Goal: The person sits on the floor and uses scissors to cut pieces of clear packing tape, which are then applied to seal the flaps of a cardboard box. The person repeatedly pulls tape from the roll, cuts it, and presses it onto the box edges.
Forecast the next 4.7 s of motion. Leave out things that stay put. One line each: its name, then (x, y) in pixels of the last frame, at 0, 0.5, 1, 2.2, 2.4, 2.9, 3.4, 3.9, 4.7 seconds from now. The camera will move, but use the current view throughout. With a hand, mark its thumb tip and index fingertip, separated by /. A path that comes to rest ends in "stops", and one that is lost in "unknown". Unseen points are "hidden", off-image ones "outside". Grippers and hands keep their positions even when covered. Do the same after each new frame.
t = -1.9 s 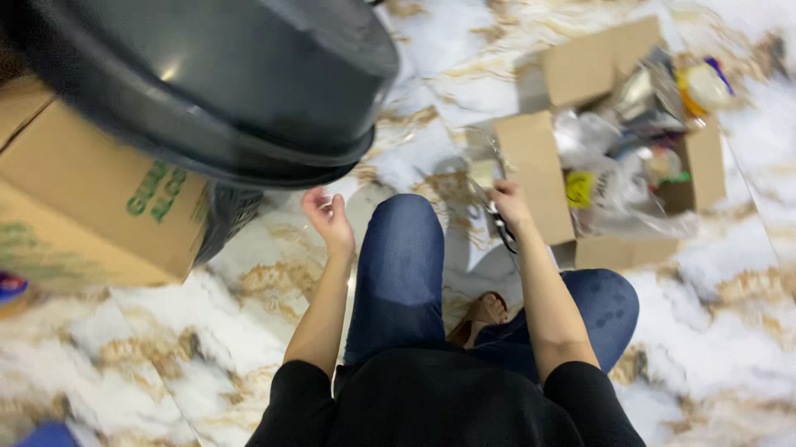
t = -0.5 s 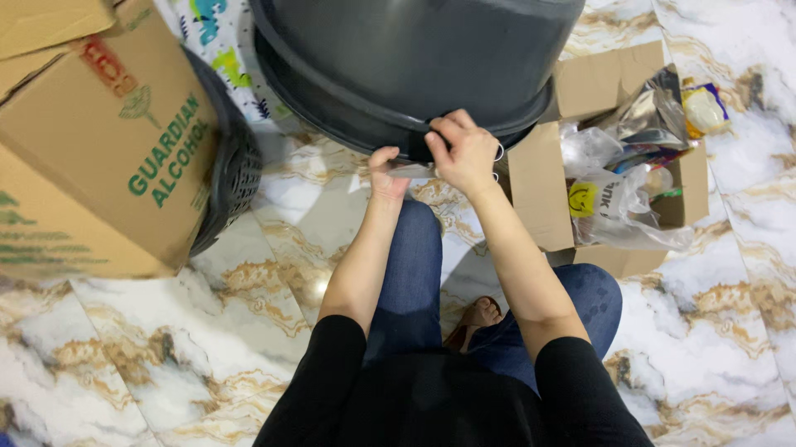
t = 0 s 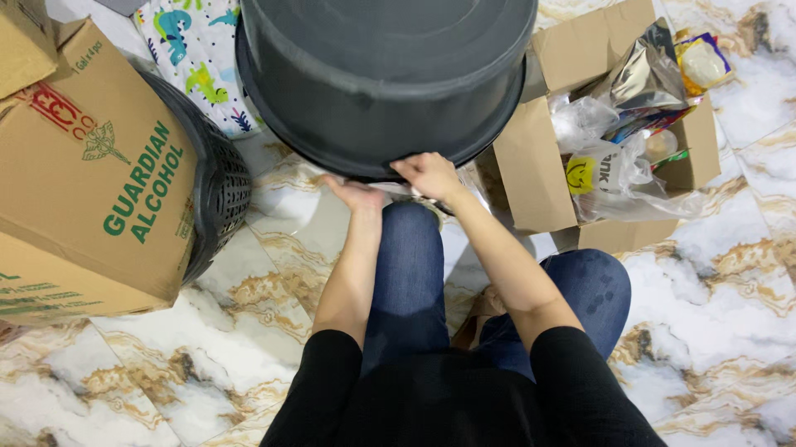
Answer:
large dark gray plastic basin stack: (383, 50) (367, 50) (374, 51) stops
open cardboard box of groceries: (612, 134) (612, 134) (612, 134) (578, 152) (609, 140) (586, 118) (578, 119) (578, 145) (582, 148)
black-handled scissors: (423, 196) (475, 212) (591, 205) (546, 269) (554, 259) (613, 227) (592, 244) (618, 178) (653, 172)
left hand: (320, 178)/(348, 155) (310, 163)/(343, 170) (388, 159)/(394, 166) (463, 180)/(461, 184) (506, 180)/(489, 141) (503, 202)/(501, 200) (467, 185)/(469, 174) (479, 140)/(476, 129) (484, 114)/(480, 107)
right hand: (397, 167)/(402, 173) (457, 185)/(449, 188) (576, 170)/(568, 164) (539, 241)/(538, 250) (542, 223)/(532, 213) (642, 210)/(625, 215) (608, 211)/(591, 218) (616, 151)/(622, 162) (648, 147)/(651, 158)

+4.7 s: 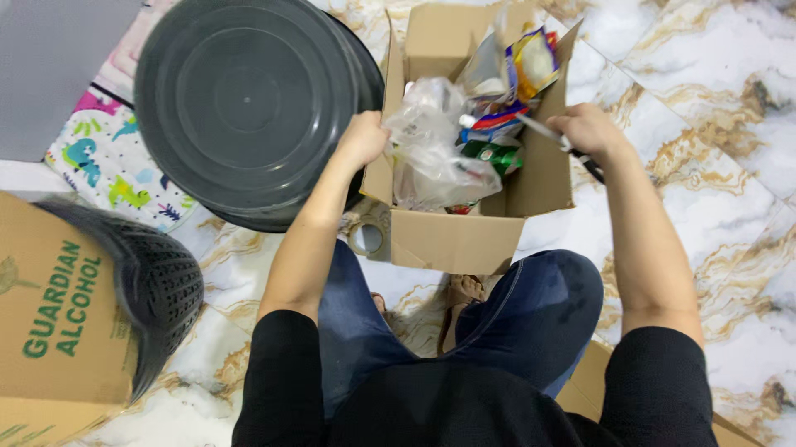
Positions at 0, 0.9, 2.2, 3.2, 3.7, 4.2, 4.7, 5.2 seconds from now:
open cardboard box of groceries: (470, 139) (319, 108) (274, 130) stops
black-handled scissors: (563, 144) (395, 82) (457, 213) (435, 228) (430, 234) (433, 253) (468, 223) (458, 202)
roll of clear packing tape: (367, 237) hidden (402, 238) (410, 245) (415, 258) (419, 286) (426, 248) (414, 225)
left hand: (389, 129)/(385, 123) (259, 105)/(243, 99) (404, 251)/(401, 249) (393, 219)/(389, 217) (369, 195)/(371, 193) (368, 189)/(372, 186) (416, 231)/(430, 215) (368, 243)/(363, 228)
right hand: (550, 123)/(559, 132) (377, 35)/(392, 66) (450, 199)/(453, 200) (420, 223)/(419, 220) (419, 233)/(419, 231) (422, 257)/(425, 253) (447, 220)/(451, 217) (443, 197)/(447, 195)

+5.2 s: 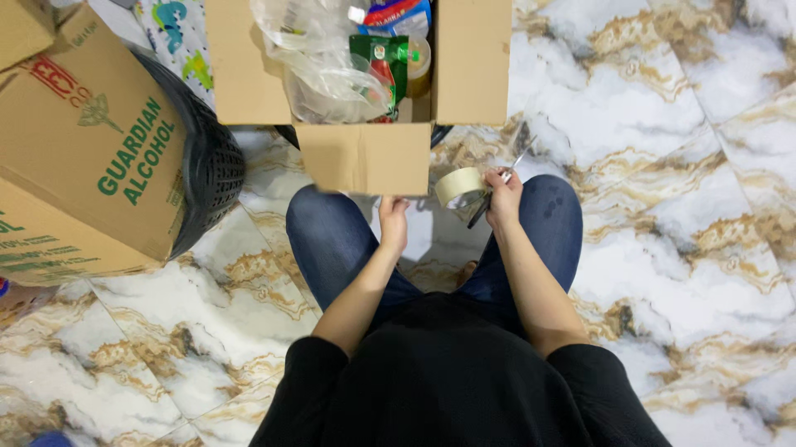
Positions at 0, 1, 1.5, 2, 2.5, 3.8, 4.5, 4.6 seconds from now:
open cardboard box of groceries: (361, 68) (359, 40) (356, 45) (356, 40) (355, 39) (359, 35) stops
black-handled scissors: (504, 180) (477, 109) (498, 157) (494, 140) (513, 126) (497, 82) (460, 33) (460, 33)
roll of clear packing tape: (460, 187) (454, 117) (444, 170) (446, 140) (438, 138) (432, 136) stops
left hand: (406, 203)/(405, 188) (417, 101)/(442, 83) (436, 139)/(433, 88) (432, 163)/(433, 91) (424, 134)/(432, 89) stops
right hand: (490, 173)/(494, 171) (465, 93)/(470, 92) (480, 145)/(484, 147) (475, 127)/(479, 128) (497, 113)/(495, 114) (495, 78)/(510, 68) (491, 78)/(483, 54) (485, 107)/(472, 92)

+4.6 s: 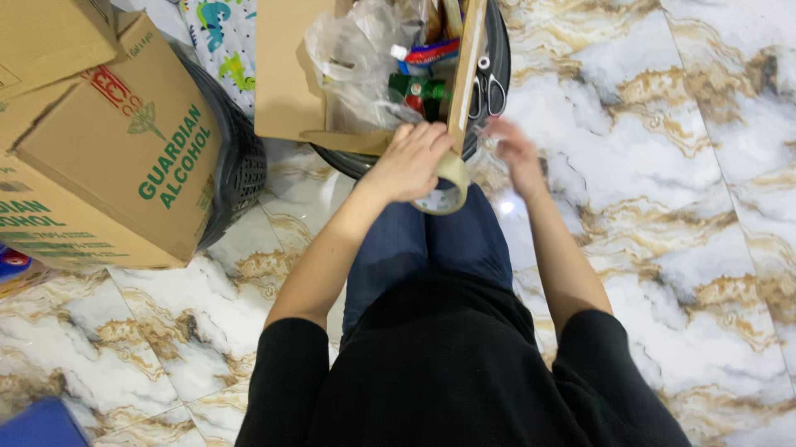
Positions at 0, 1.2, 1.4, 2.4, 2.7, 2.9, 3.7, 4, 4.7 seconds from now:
roll of clear packing tape: (442, 184) (437, 188) (432, 196) (425, 173) (428, 170) (426, 169) (426, 173) (424, 175) (429, 206)
left hand: (433, 178)/(450, 139) (428, 175)/(456, 137) (418, 178)/(452, 137) (412, 153)/(448, 140) (414, 154)/(447, 140) (413, 154)/(445, 140) (429, 159)/(454, 144) (423, 164)/(448, 121) (419, 189)/(454, 150)
right hand: (499, 152)/(488, 136) (478, 194)/(479, 191) (472, 191)/(472, 189) (458, 220)/(464, 207) (446, 193)/(446, 181) (448, 227)/(462, 186) (479, 144)/(469, 128) (473, 157)/(419, 161) (457, 227)/(449, 196)

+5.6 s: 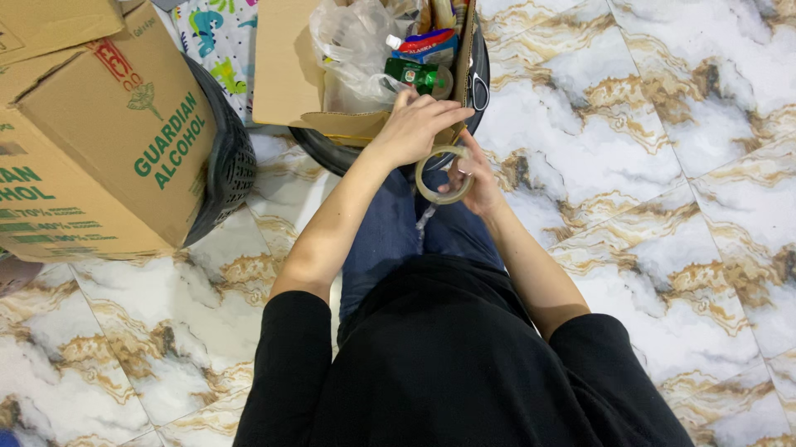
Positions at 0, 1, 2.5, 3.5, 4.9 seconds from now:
roll of clear packing tape: (444, 175) (437, 173) (416, 159) (423, 167) (430, 166)
left hand: (440, 134)/(467, 114) (416, 160)/(425, 140) (396, 163)/(410, 133) (401, 168)/(419, 127) (409, 172)/(415, 126)
right hand: (460, 162)/(456, 126) (469, 143)/(467, 127) (478, 120)/(474, 120) (496, 114)/(493, 118) (477, 92)/(474, 96)

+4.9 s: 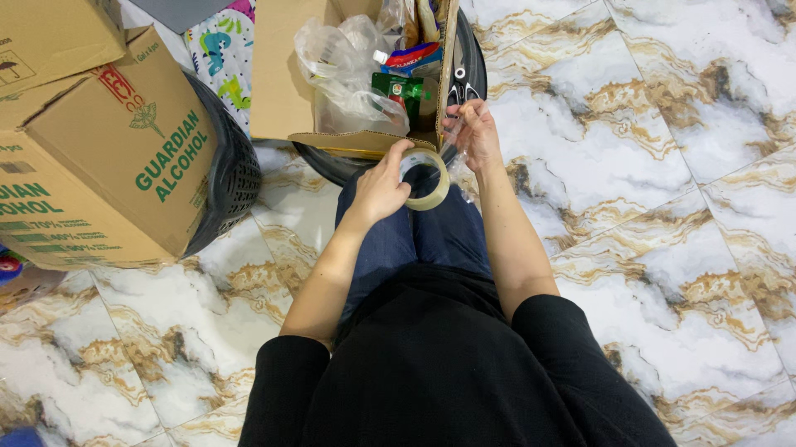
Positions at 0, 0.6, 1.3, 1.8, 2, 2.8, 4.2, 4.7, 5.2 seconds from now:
roll of clear packing tape: (422, 180) (417, 179) (413, 177) (412, 175) (412, 175) (415, 170) (383, 159) (367, 156) (367, 164)
left hand: (401, 185)/(406, 142) (396, 185)/(409, 141) (392, 184)/(407, 142) (392, 181)/(405, 141) (391, 179)/(404, 139) (394, 175)/(404, 137) (366, 156)/(358, 137) (348, 159)/(334, 142) (348, 161)/(339, 147)
right hand: (468, 106)/(466, 110) (451, 102)/(447, 102) (444, 106)/(456, 113) (460, 138)/(453, 118) (481, 125)/(484, 109) (436, 149)/(433, 134) (441, 147)/(438, 138) (438, 148)/(439, 140) (414, 196)/(402, 171)

